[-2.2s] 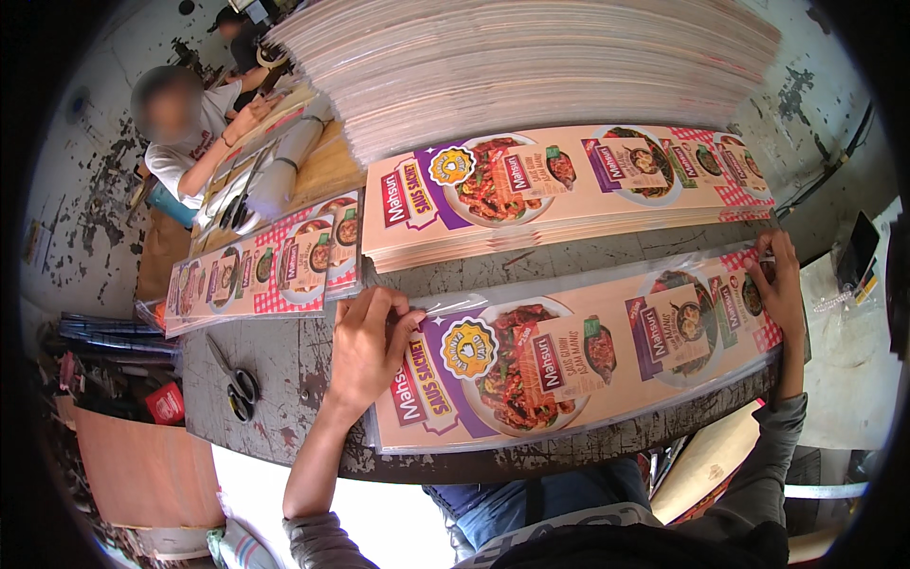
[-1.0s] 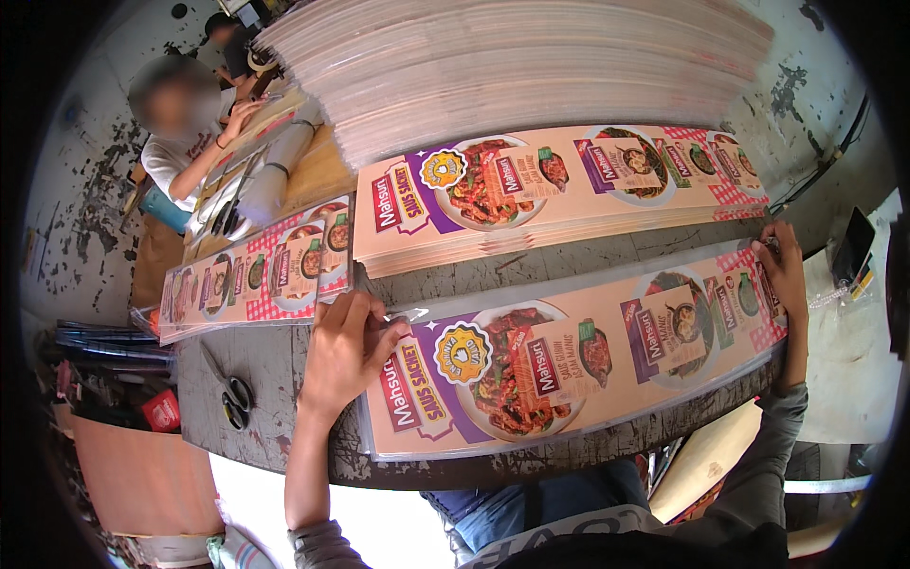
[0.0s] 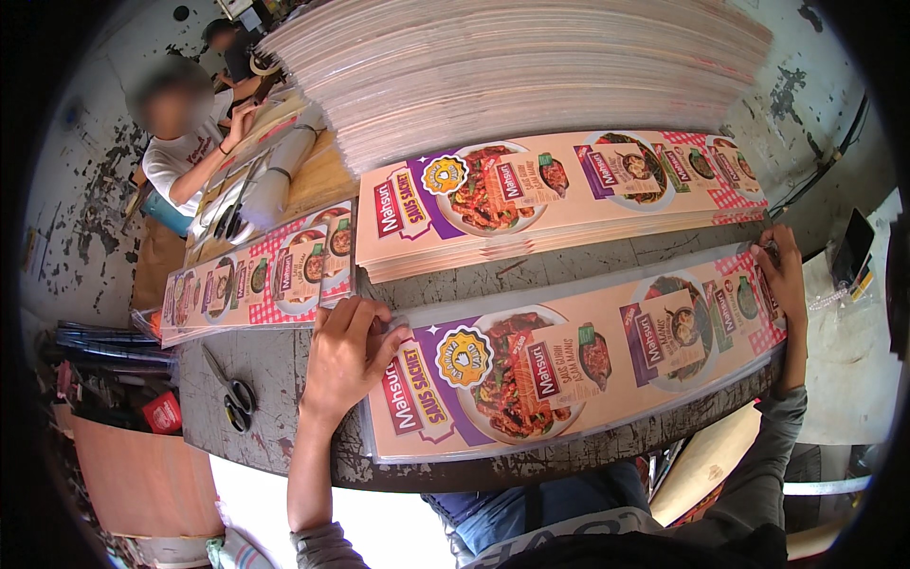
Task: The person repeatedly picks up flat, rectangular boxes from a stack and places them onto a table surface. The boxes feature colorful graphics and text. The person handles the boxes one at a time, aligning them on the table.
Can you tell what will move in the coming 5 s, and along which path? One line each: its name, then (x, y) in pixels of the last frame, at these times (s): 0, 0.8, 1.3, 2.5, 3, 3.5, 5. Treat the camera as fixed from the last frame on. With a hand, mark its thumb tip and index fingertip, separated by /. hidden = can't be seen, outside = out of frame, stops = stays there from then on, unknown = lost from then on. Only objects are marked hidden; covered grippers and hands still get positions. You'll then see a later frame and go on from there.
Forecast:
printed Mahsuri card in clear sleeve: (594, 358) (593, 358) (594, 357) (593, 360) (599, 363) (606, 354) (640, 135)
left hand: (401, 334)/(382, 321) (401, 336)/(383, 321) (402, 335)/(382, 320) (382, 325)/(366, 320) (359, 325)/(346, 328) (317, 316)/(332, 262) (372, 379)/(401, 328)
right hand: (759, 246)/(768, 243) (758, 248)/(767, 244) (759, 246)/(768, 241) (773, 240)/(784, 237) (802, 249)/(800, 230) (828, 232)/(818, 217) (835, 227)/(825, 213)

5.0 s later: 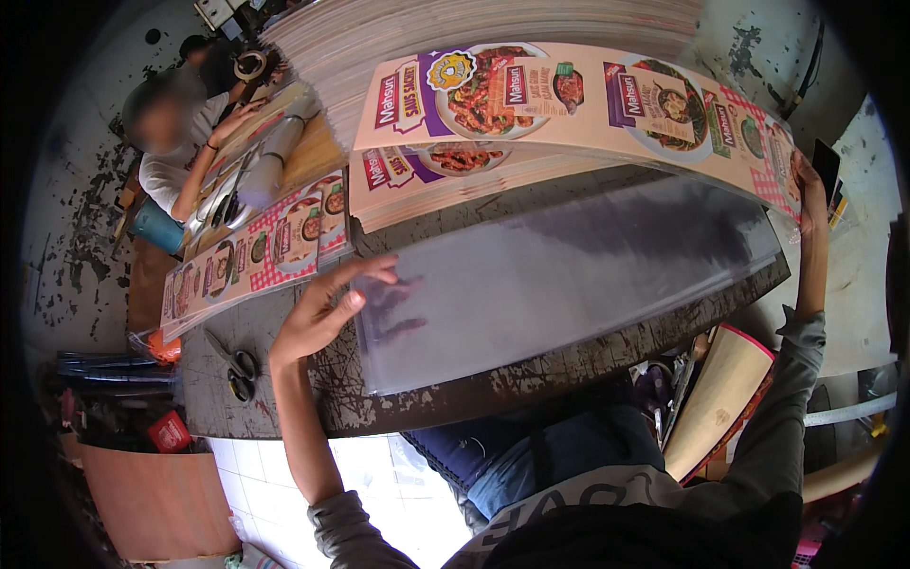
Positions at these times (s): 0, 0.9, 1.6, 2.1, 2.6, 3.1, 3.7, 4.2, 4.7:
printed Mahsuri card in clear sleeve: (597, 97) (455, 100) (240, 245) (244, 250) (253, 238) stops
left hand: (370, 303)/(394, 266) (369, 276)/(342, 235) (346, 264)/(315, 254) (331, 267)/(315, 236) (314, 240)/(291, 219) (283, 240)/(260, 226) (349, 253)/(339, 231) (397, 282)/(375, 243) (350, 243)/(348, 215)
right hand: (797, 155)/(786, 146) (746, 90)/(730, 83) (311, 184)/(324, 181) (511, 176)/(497, 146) (583, 160)/(588, 110) (585, 161)/(590, 112) (596, 160)/(577, 124) (603, 153)/(586, 129) (624, 123)/(620, 106)

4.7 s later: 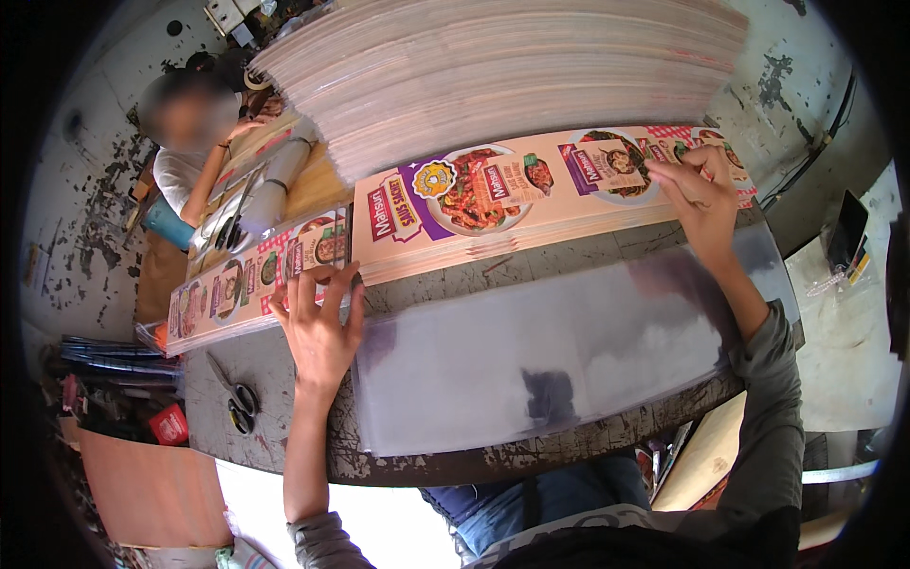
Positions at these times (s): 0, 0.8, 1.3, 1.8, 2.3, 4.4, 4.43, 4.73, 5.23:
printed Mahsuri card: (549, 171) (549, 171) (549, 171) (550, 178) (570, 195) (577, 227) stops
clear plastic sleeve: (577, 343) (577, 343) (577, 343) (575, 347) (580, 346) (573, 360) stops
left hand: (351, 292)/(349, 265) (360, 298)/(357, 282) (445, 353)/(434, 306) (432, 336)/(416, 337) (402, 324)/(381, 334) (358, 354)/(351, 342) (358, 353)/(353, 340) (359, 348)/(352, 339) (351, 337)/(342, 306)
right hand: (655, 178)/(653, 160) (650, 194)/(663, 178) (632, 191)/(627, 142) (606, 187)/(611, 129) (619, 185)/(645, 125) (635, 168)/(659, 167) stops

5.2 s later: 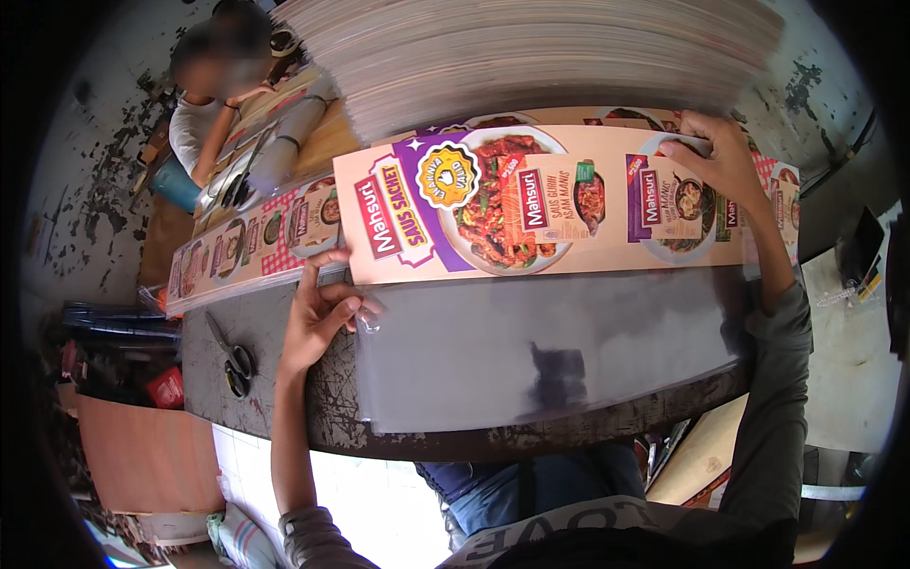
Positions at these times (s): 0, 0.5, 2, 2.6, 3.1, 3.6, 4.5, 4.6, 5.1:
printed Mahsuri card: (606, 196) (607, 194) (603, 214) (599, 235) (597, 245) (599, 269) stops
clear plastic sleeve: (583, 339) (580, 336) (583, 338) (588, 340) (591, 336) (594, 344) (600, 329) stops
left hand: (356, 297)/(349, 265) (354, 287)/(341, 261) (357, 293)/(343, 292) (357, 290)/(344, 288) (356, 292)/(343, 290) (355, 294)/(345, 290) (460, 327)/(437, 240) stops
right hand: (663, 145)/(685, 148) (668, 146)/(690, 148) (661, 164)/(688, 162) (640, 217)/(651, 164) (602, 288)/(598, 187) (609, 294)/(604, 206) (726, 250)/(734, 200) (726, 255)/(737, 206) (730, 243)/(736, 202)

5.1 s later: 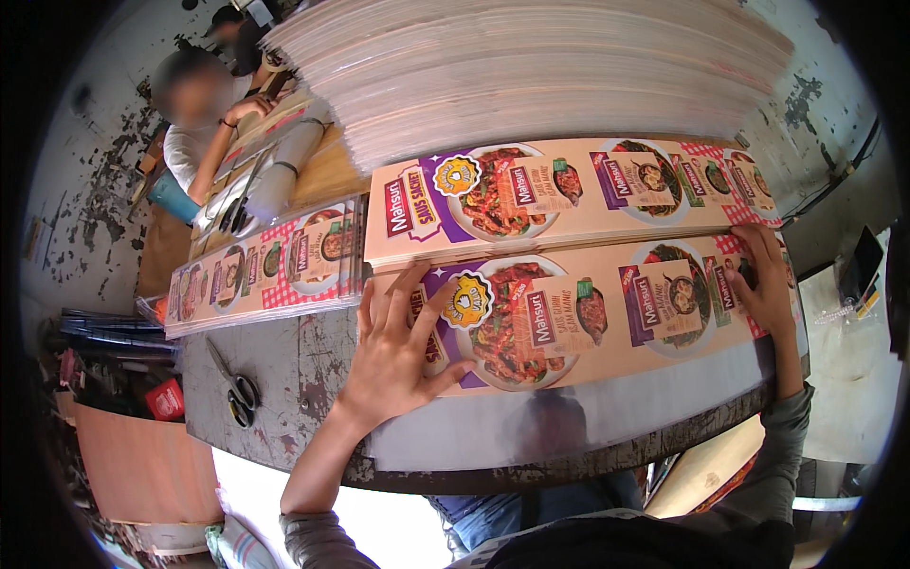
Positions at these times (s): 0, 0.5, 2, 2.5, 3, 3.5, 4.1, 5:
printed Mahsuri card: (600, 312) (597, 313) (600, 338) stops
left hand: (462, 367)/(444, 281) (462, 367)/(440, 283) (445, 353)/(437, 309) (435, 351)/(425, 331) (435, 348)/(424, 329) (441, 346)/(423, 336) (435, 347)/(418, 343) (438, 350)/(421, 330)
right hand: (729, 271)/(735, 230) (728, 271)/(734, 234) (743, 270)/(747, 238) (758, 257)/(781, 227) (733, 267)/(735, 235) (742, 261)/(764, 220) (731, 269)/(736, 235) (734, 268)/(738, 243)

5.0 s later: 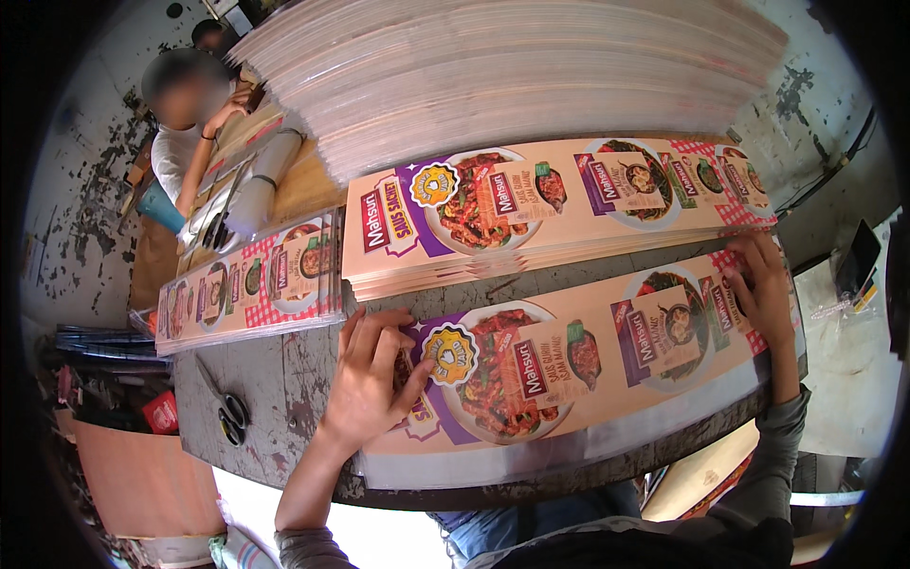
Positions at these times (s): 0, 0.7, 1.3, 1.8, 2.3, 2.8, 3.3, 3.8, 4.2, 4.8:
left hand: (425, 364)/(406, 345) (421, 367)/(406, 343) (420, 365)/(407, 341) (419, 357)/(407, 325) (420, 351)/(411, 333) (417, 353)/(407, 331) (422, 352)/(409, 333) (427, 352)/(409, 329) (431, 356)/(414, 332) (423, 348)/(412, 322)

